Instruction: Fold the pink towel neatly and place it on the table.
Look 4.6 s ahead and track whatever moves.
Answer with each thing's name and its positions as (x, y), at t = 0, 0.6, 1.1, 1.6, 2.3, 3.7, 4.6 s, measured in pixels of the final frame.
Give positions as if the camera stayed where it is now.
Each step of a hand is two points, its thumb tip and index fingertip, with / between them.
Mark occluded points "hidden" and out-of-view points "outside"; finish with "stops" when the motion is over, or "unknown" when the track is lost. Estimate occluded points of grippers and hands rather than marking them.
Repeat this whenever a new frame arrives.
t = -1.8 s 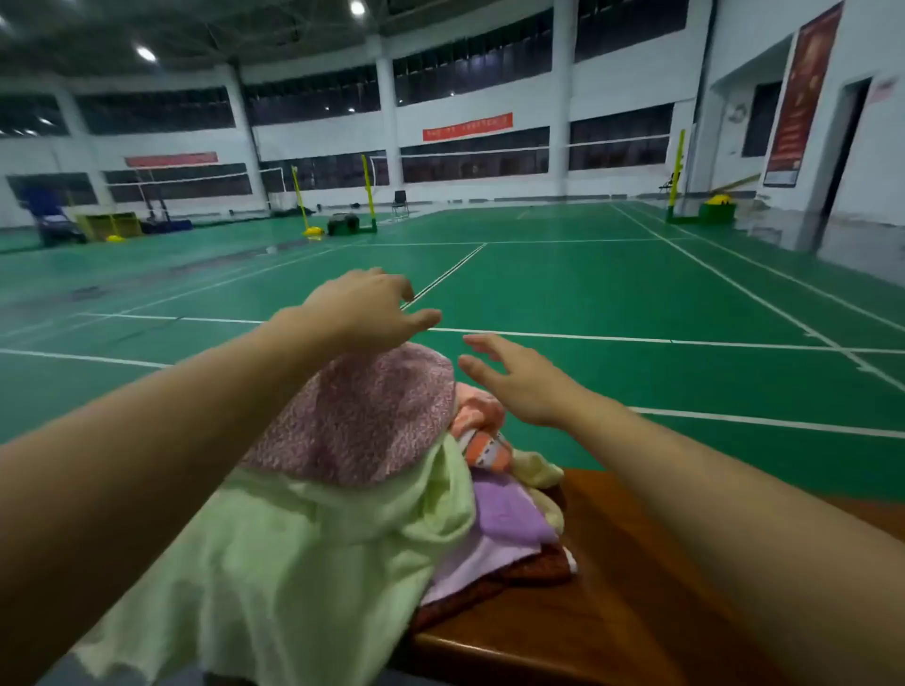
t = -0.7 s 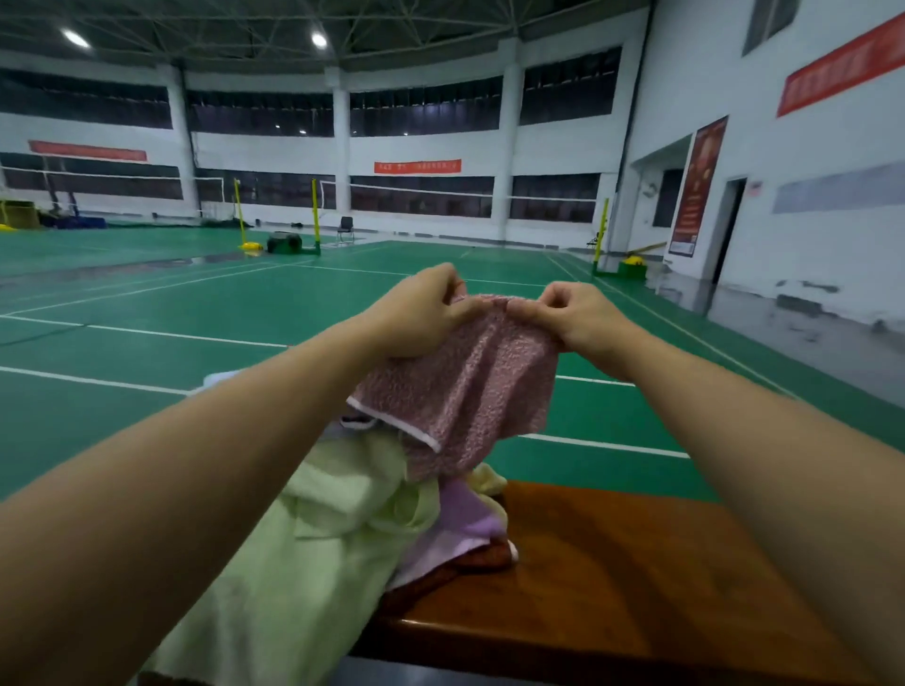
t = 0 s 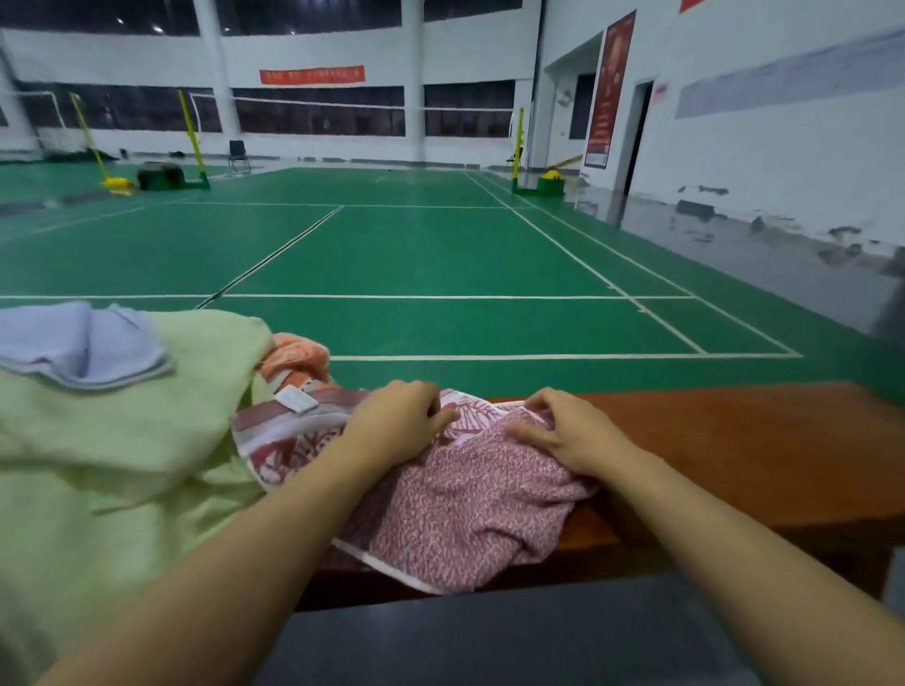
pink speckled towel: (452, 495) (459, 492) (491, 445) (506, 416) (528, 410) (666, 372) (559, 464)
left hand: (460, 407)/(428, 422) (479, 389)/(458, 383) (459, 310)/(451, 305) (404, 220)/(388, 246) (306, 235)/(286, 267) (312, 98)/(286, 163) (410, 326)/(382, 332)
right hand: (500, 424)/(521, 407) (514, 415)/(539, 422) (566, 306)/(590, 320) (618, 299)/(681, 319) (724, 273)/(781, 305) outside (681, 339)/(734, 353)

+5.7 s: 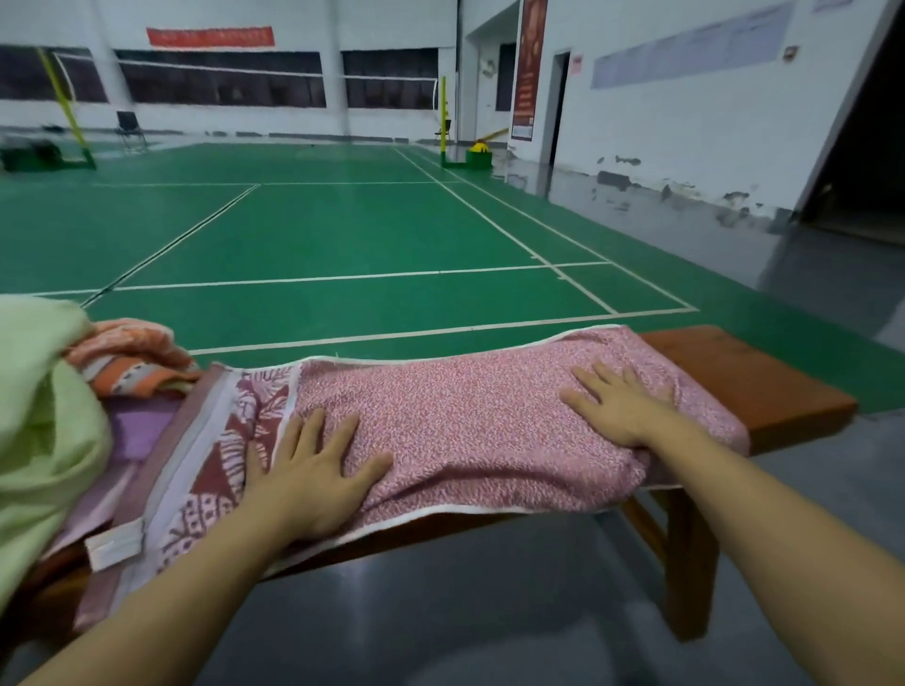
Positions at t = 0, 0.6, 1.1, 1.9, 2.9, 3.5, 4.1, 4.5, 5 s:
pink speckled towel: (445, 431) (457, 444) (439, 428) (467, 411) (466, 453) (306, 474) (343, 475) (350, 474) (355, 434)
left hand: (389, 453)/(356, 409) (412, 434)/(366, 403) (710, 392)/(707, 401) (689, 388)/(684, 387) (519, 331)/(538, 350) (201, 447)/(206, 434) (202, 422)/(149, 449) (214, 433)/(163, 491) (169, 349)/(183, 353)
right hand: (563, 388)/(572, 365) (571, 368)/(575, 352) (659, 347)/(658, 356) (655, 324)/(667, 333) (562, 248)/(532, 269) (226, 288)/(212, 343) (376, 367)/(393, 379) (449, 420)/(495, 420) (482, 341)/(485, 341)

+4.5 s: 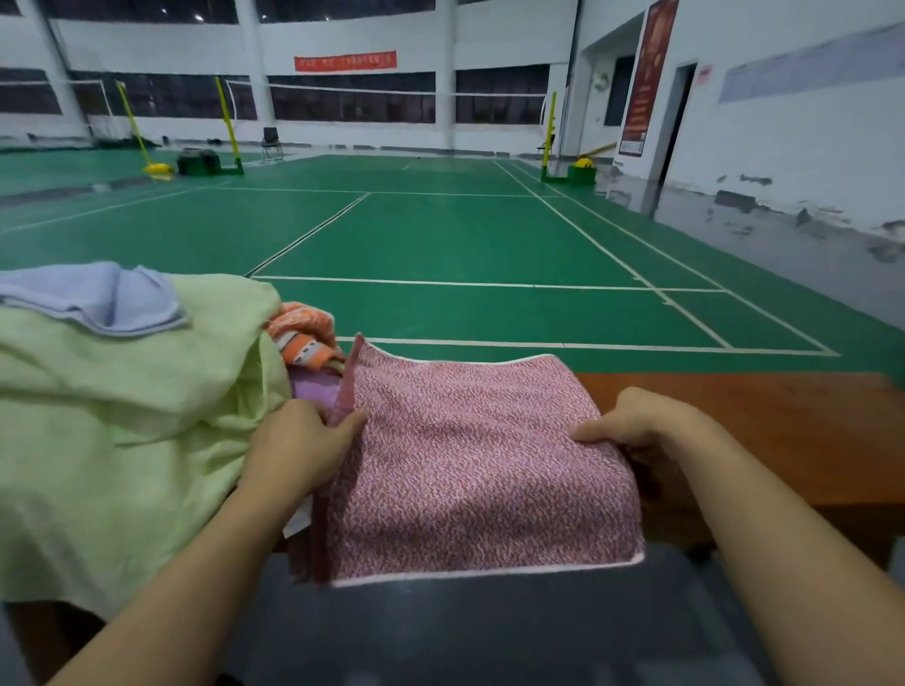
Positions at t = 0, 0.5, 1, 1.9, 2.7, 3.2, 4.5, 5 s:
pink speckled towel: (474, 467) (491, 432) (526, 384) (530, 451) (518, 459) (523, 457) (518, 411) (517, 430)
left hand: (363, 409)/(322, 451) (352, 331)/(358, 336) (390, 306)/(386, 299) (498, 431)/(476, 438) (503, 389)/(508, 370) (492, 423)/(440, 424) (456, 337)/(467, 359) (451, 368)/(439, 393)
right hand: (570, 432)/(619, 439) (623, 358)/(617, 359) (640, 341)/(660, 315) (564, 395)/(555, 392) (537, 412)/(554, 432) (539, 422)/(585, 439) (554, 343)/(559, 353) (545, 375)/(561, 395)

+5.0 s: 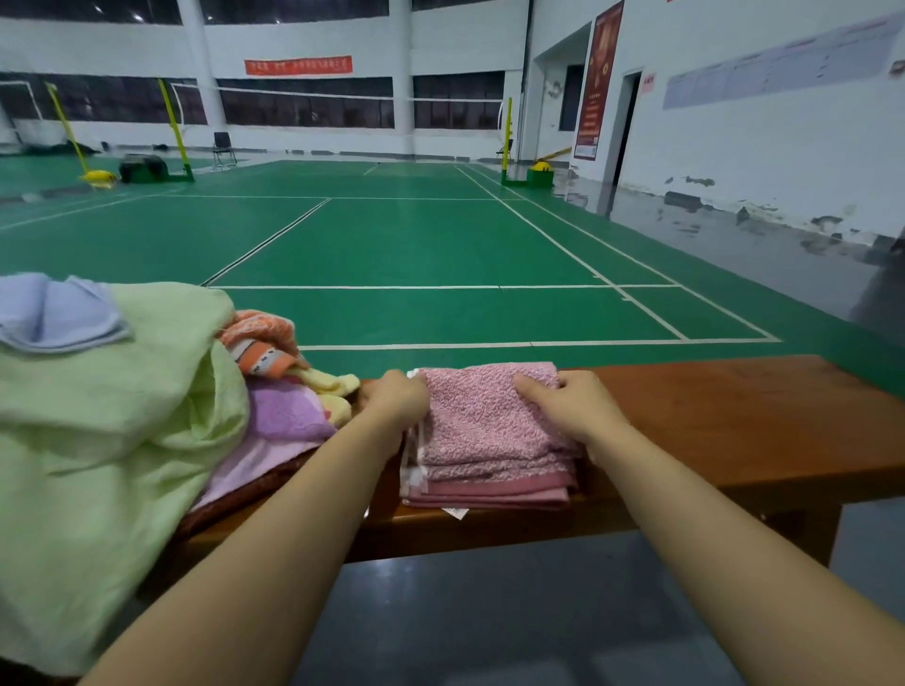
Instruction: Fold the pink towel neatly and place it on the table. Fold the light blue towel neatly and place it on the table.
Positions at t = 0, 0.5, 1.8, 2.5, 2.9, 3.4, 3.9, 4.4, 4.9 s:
pink speckled towel: (488, 429) (485, 437) (657, 400) (744, 374) (749, 397) stops
light blue towel: (57, 313) (57, 313) (57, 313) (57, 313) (57, 313) (57, 313) (109, 309) (151, 260) (368, 238)
left hand: (419, 370)/(408, 397) (422, 386)/(399, 395) (610, 414)/(587, 380) (705, 403)/(678, 384) (605, 361)/(582, 340) (239, 284)/(206, 261) (49, 349)/(32, 343) (32, 277)/(16, 269) (234, 166)/(247, 197)
right hand: (514, 373)/(530, 392) (513, 416)/(566, 440) (673, 395)/(672, 413) (694, 379)/(702, 362) (630, 352)/(636, 327) (272, 302)/(286, 298) (86, 309)/(136, 349) (169, 186)/(155, 214) (485, 100)/(494, 136)

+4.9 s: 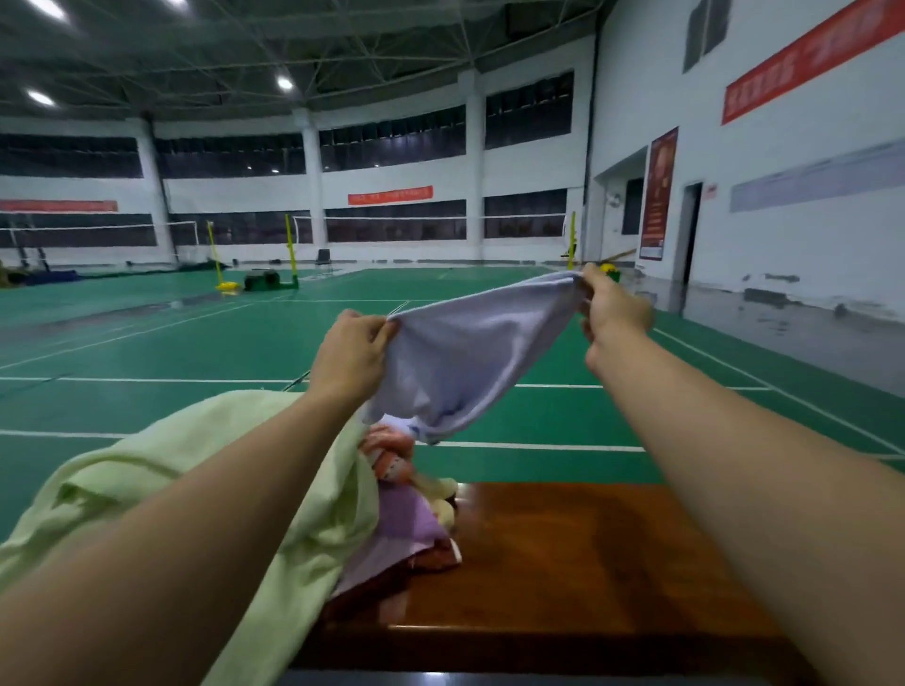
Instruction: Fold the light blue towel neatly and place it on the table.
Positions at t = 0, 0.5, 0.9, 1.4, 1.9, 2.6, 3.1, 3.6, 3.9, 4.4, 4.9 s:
light blue towel: (467, 354) (583, 515) (616, 510) (627, 520) (608, 516) (590, 460) (580, 439) (577, 388) (581, 347) (625, 432) (580, 538)
left hand: (393, 317)/(395, 335) (457, 367)/(448, 351) (644, 459)/(615, 445) (592, 499)/(585, 501) (543, 570)/(526, 548) (501, 412)/(448, 428) (454, 368)/(426, 394) (423, 269)/(424, 302) (384, 174)/(380, 216) (477, 231)/(390, 250) (492, 454)/(434, 433)
right hand: (581, 265)/(589, 289) (691, 305)/(673, 313) (635, 389)/(633, 368) (757, 473)/(816, 472) (659, 559)/(635, 524) (631, 441)/(685, 440) (701, 405)/(725, 426) (704, 317)/(720, 352) (754, 234)/(819, 277) (765, 265)/(856, 299) (657, 458)/(709, 463)

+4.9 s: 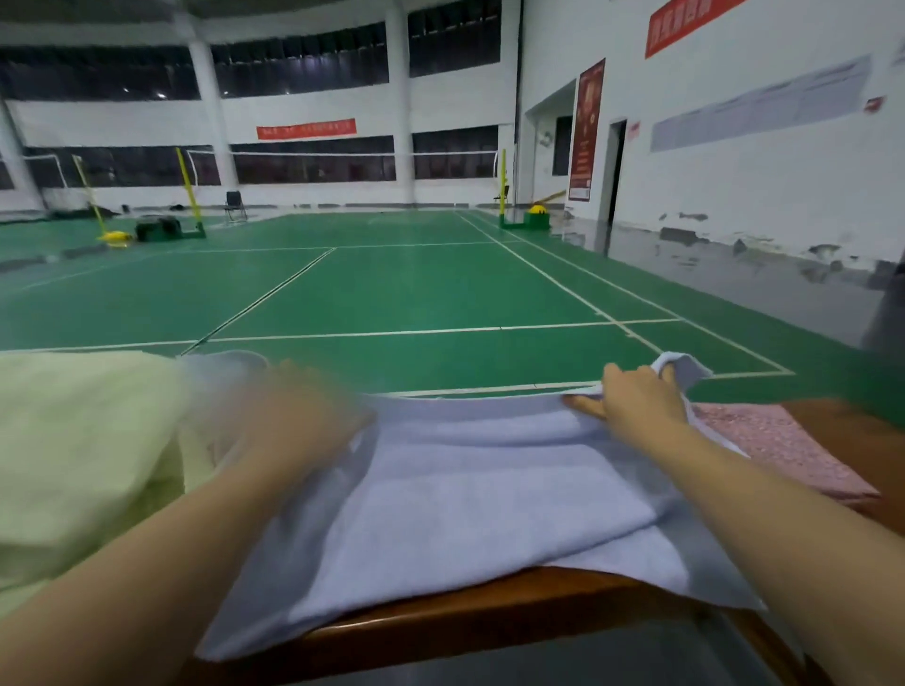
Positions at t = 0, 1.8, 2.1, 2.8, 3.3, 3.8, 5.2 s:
light blue towel: (474, 495) (499, 533) (465, 504) (489, 525) (439, 510) (436, 500) (484, 539)
left hand: (377, 410)/(308, 391) (458, 612)/(441, 623) (584, 576)/(573, 577) (745, 483)/(733, 477) (696, 447)/(700, 458) (686, 388)/(693, 433) (307, 382)/(307, 413)
right hand: (560, 397)/(614, 397) (688, 595)/(684, 600) (715, 424)/(713, 440) (666, 416)/(663, 413) (680, 388)/(667, 363) (706, 358)/(718, 327) (515, 378)/(501, 352)

